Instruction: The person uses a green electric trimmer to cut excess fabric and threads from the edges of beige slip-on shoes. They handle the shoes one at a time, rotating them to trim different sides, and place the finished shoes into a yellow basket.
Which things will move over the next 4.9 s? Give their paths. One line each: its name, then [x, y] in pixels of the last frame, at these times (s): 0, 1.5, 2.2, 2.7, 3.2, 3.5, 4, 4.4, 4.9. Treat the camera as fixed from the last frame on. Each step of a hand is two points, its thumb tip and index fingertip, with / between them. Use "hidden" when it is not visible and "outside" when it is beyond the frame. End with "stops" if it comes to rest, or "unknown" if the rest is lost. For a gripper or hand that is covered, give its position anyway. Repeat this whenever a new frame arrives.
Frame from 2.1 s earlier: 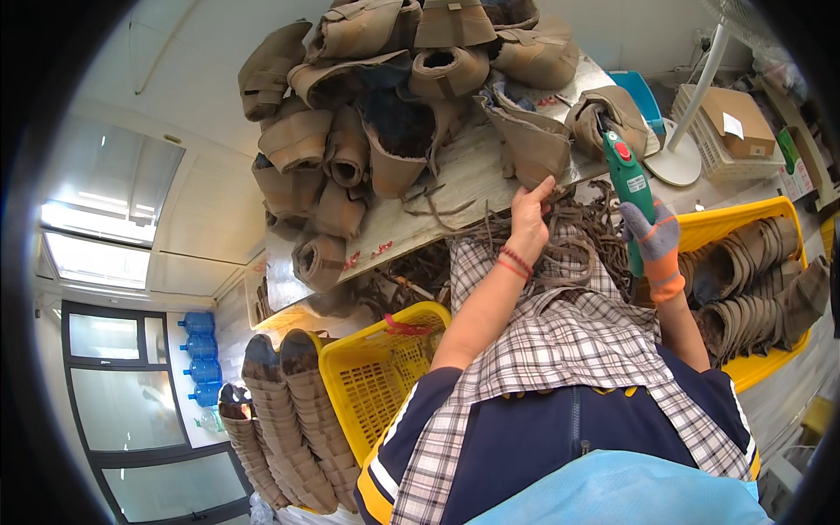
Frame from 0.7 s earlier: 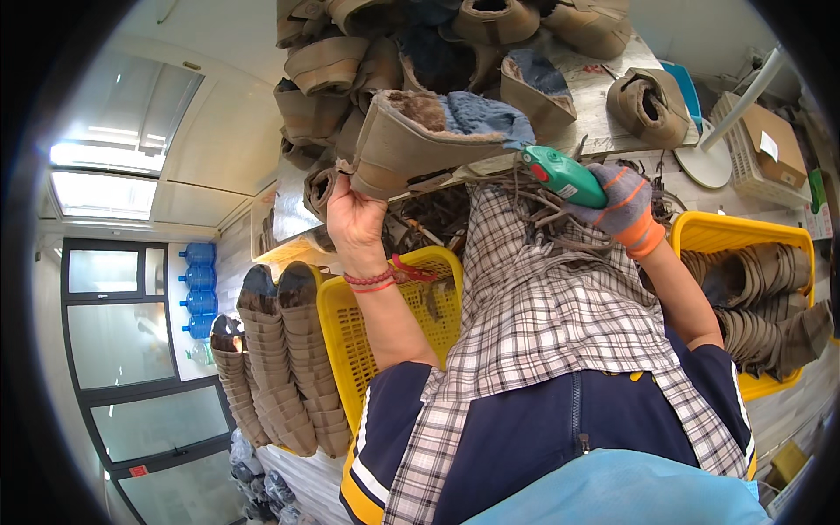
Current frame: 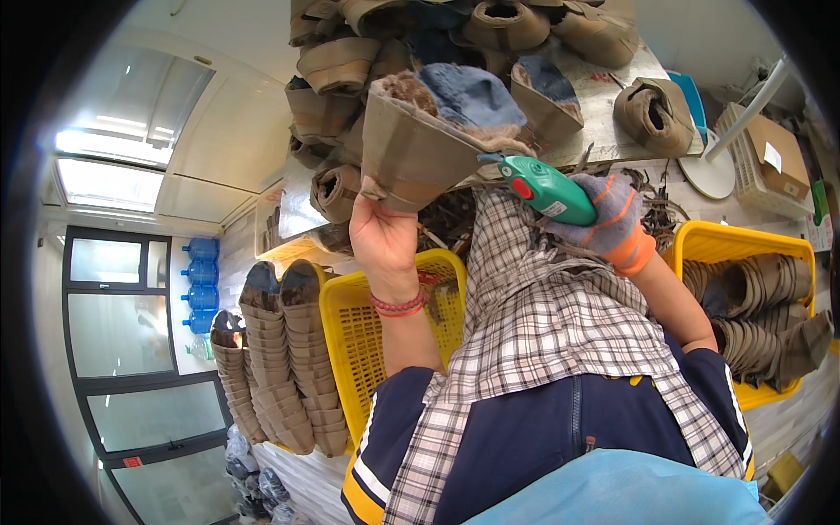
green electric trimmer: [549, 192] [584, 133] [662, 167] [651, 178] [609, 197] [604, 197] [591, 195] [588, 180] [606, 174]
beige shoe upper: [430, 142] [473, 122] outside stops
beige shoe upper: [546, 102] [546, 102] [546, 102] [516, 120] [490, 139] [497, 141] [515, 134] [515, 128] [505, 113]
left hand: [358, 184]/[369, 157] [492, 217]/[502, 198] [466, 99]/[467, 105] [447, 104]/[464, 99] [412, 128]/[426, 121] [425, 128]/[440, 123] [445, 130]/[460, 118] [479, 168]/[479, 131] [513, 199]/[515, 182]
right hand: [553, 226]/[569, 186] [582, 176]/[594, 160] [652, 188]/[657, 184] [640, 203]/[662, 193] [608, 224]/[634, 207] [601, 225]/[626, 203] [588, 228]/[607, 194] [582, 218]/[597, 190] [599, 209]/[612, 196]

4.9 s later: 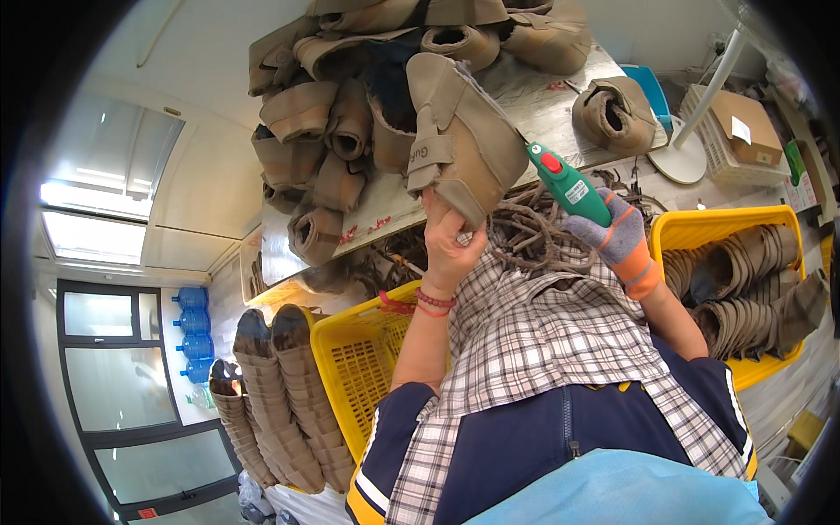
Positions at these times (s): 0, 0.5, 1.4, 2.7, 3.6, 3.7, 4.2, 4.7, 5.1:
green electric trimmer: [570, 186] [580, 172] [619, 178] [679, 199] [582, 204] [584, 205] [580, 207] [572, 200] [566, 184]
beige shoe upper: [462, 142] [485, 150] outside [303, 0] stops
beige shoe upper: [614, 115] [614, 115] [614, 115] [520, 139] [453, 173] [455, 172] [473, 174] [481, 149] [487, 136]
left hand: [482, 225]/[481, 208] [496, 248]/[498, 245] outside [509, 155]/[511, 161] [378, 158]/[395, 146] [381, 159]/[398, 146] [406, 155]/[428, 143] [433, 157]/[445, 132] [472, 174]/[463, 134]
right hand: [567, 223]/[579, 206] [577, 205]/[584, 199] [621, 206]/[623, 203] [674, 217]/[668, 225] [584, 232]/[602, 204] [583, 234]/[602, 207] [580, 237]/[598, 207] [571, 233]/[590, 202] [565, 223]/[580, 194]

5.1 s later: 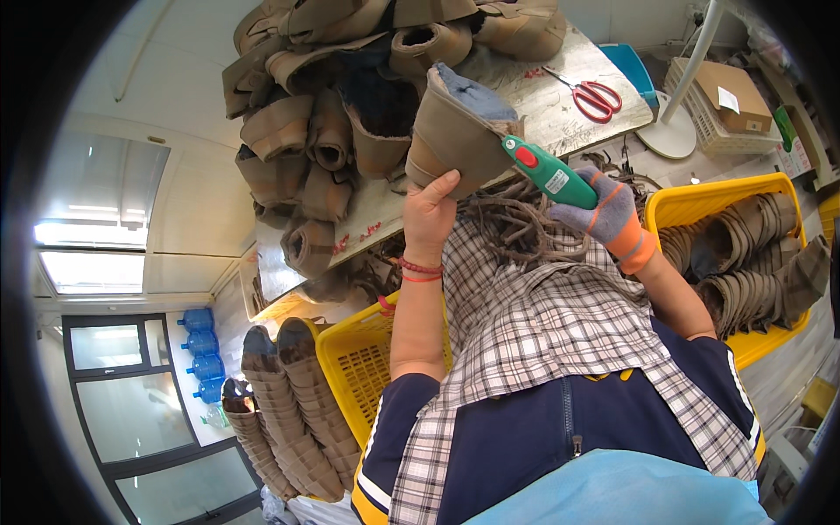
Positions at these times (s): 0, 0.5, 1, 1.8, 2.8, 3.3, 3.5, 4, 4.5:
green electric trimmer: [550, 173] [563, 154] [596, 127] [581, 133] [611, 115] [579, 110] [546, 106] [530, 111] [544, 114]
beige shoe upper: [459, 135] [464, 111] [512, 123] [228, 8] hidden hidden hidden hidden hidden
bunch of fabric scraps: [518, 228] [518, 228] [518, 228] [518, 228] [518, 228] [532, 229] [507, 229] [441, 232] hidden
left hand: [452, 174]/[438, 135] [487, 188]/[489, 168] [511, 216]/[530, 188] [219, 23]/[209, 27] [556, 163]/[555, 140] [553, 252]/[564, 214] [504, 231]/[511, 207] [442, 228]/[436, 226] [543, 202]/[538, 185]
right hand: [552, 214]/[565, 182] [555, 191]/[572, 172] [582, 161]/[585, 158] [582, 150]/[591, 154] [600, 120]/[609, 136] [568, 123]/[583, 108] [547, 125]/[558, 105] [545, 131]/[554, 100] [562, 143]/[573, 111]

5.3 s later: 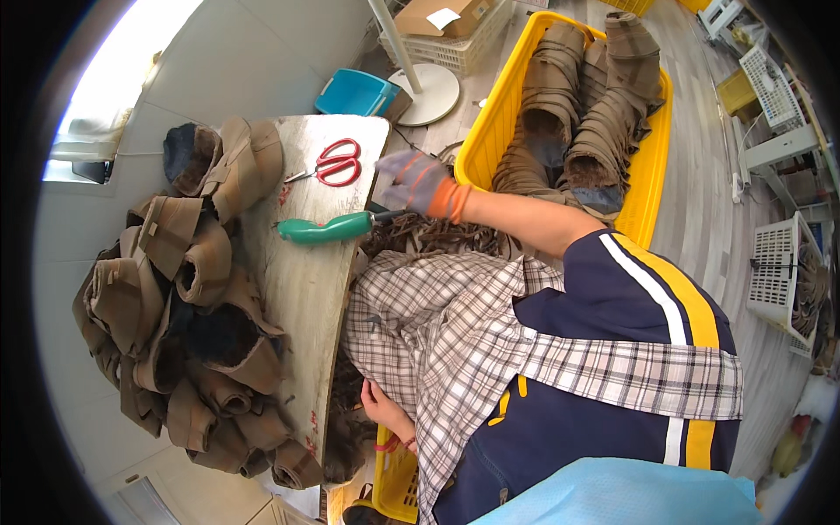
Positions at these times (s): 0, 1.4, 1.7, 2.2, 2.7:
stack of nested beige shoe uppers: [550, 105] [594, 99] [587, 115] [423, 110] [288, 190]
beige shoe upper: hidden hidden hidden [389, 180] [271, 359]
left hand: [370, 382]/[363, 378] [392, 389]/[391, 379] [390, 388]/[391, 377] [417, 229]/[389, 198] [283, 391]/[271, 371]
right hand: [386, 191]/[382, 162] [599, 140]/[593, 135] [612, 144]/[605, 137] [517, 150]/[492, 102] [315, 169]/[307, 159]

